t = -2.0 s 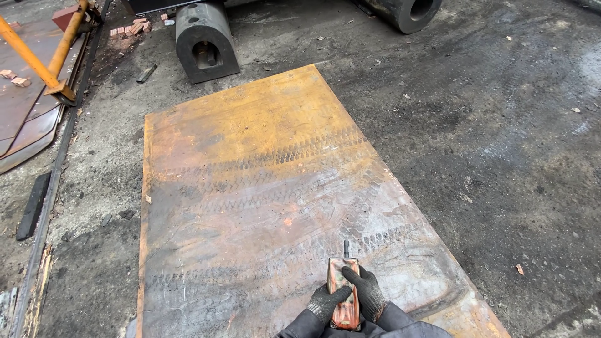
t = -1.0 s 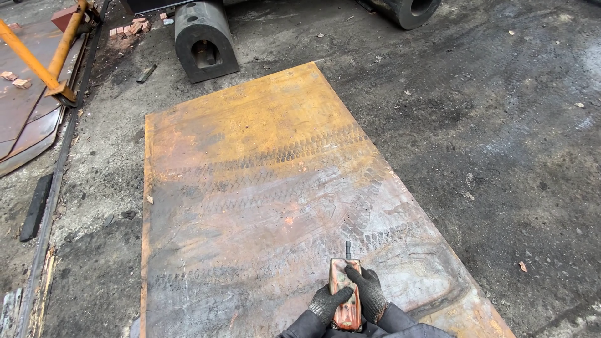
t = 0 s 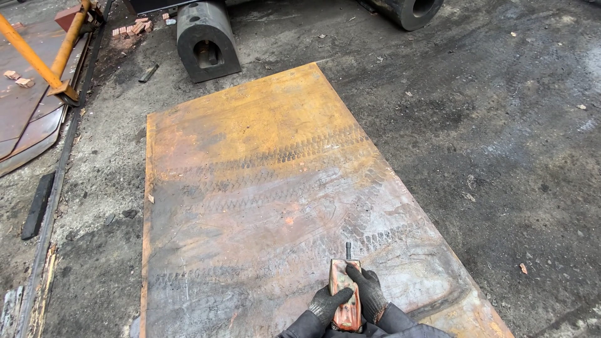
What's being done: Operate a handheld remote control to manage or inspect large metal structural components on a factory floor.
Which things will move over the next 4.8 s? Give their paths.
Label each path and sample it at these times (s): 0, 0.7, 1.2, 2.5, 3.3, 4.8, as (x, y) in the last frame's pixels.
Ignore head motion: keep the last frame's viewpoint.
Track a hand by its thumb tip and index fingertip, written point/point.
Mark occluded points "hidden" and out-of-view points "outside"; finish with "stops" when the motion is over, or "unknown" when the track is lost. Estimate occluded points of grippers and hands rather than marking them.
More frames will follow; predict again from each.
right hand: (351, 268)/(350, 277) (351, 267)/(344, 269) stops

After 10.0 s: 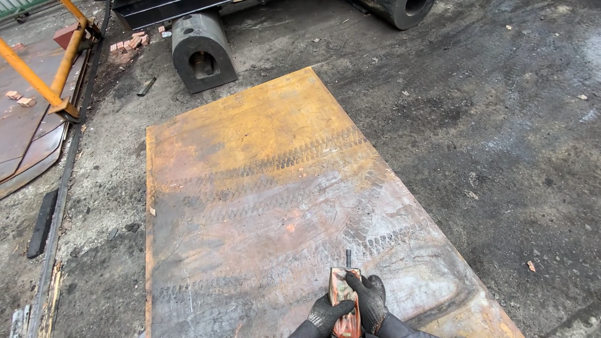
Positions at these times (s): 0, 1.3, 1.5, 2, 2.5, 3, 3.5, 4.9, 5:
right hand: (350, 277)/(345, 278) (350, 277)/(360, 282) (349, 278)/(355, 283) (351, 275)/(344, 273) (355, 281)/(354, 286) (349, 278)/(347, 283) stops

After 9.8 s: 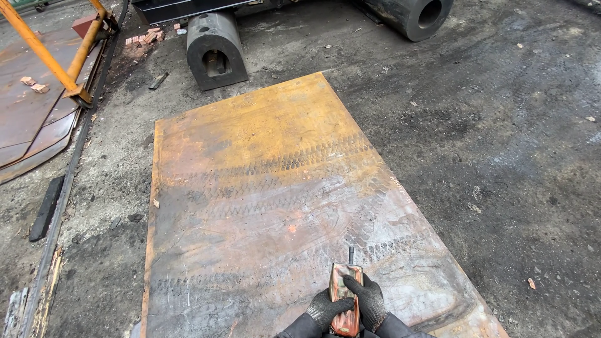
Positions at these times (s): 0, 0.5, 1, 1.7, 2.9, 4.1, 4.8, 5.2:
orange handheld remote control: (346, 300) (345, 299) (345, 298) (346, 297) (349, 295) (359, 244) (355, 246) (353, 243)
left hand: (349, 303)/(346, 298) (349, 303)/(346, 298) (350, 302)/(344, 297) (350, 302)/(347, 298) (352, 300)/(350, 296) (361, 248)/(357, 247) (356, 245)/(351, 241) (355, 248)/(351, 243)
right hand: (348, 281)/(347, 275) (348, 280)/(347, 276) (353, 272)/(348, 271) (351, 272)/(346, 270) (356, 270)/(351, 266) (363, 220)/(358, 220) (362, 229)/(360, 229) (360, 223)/(357, 225)

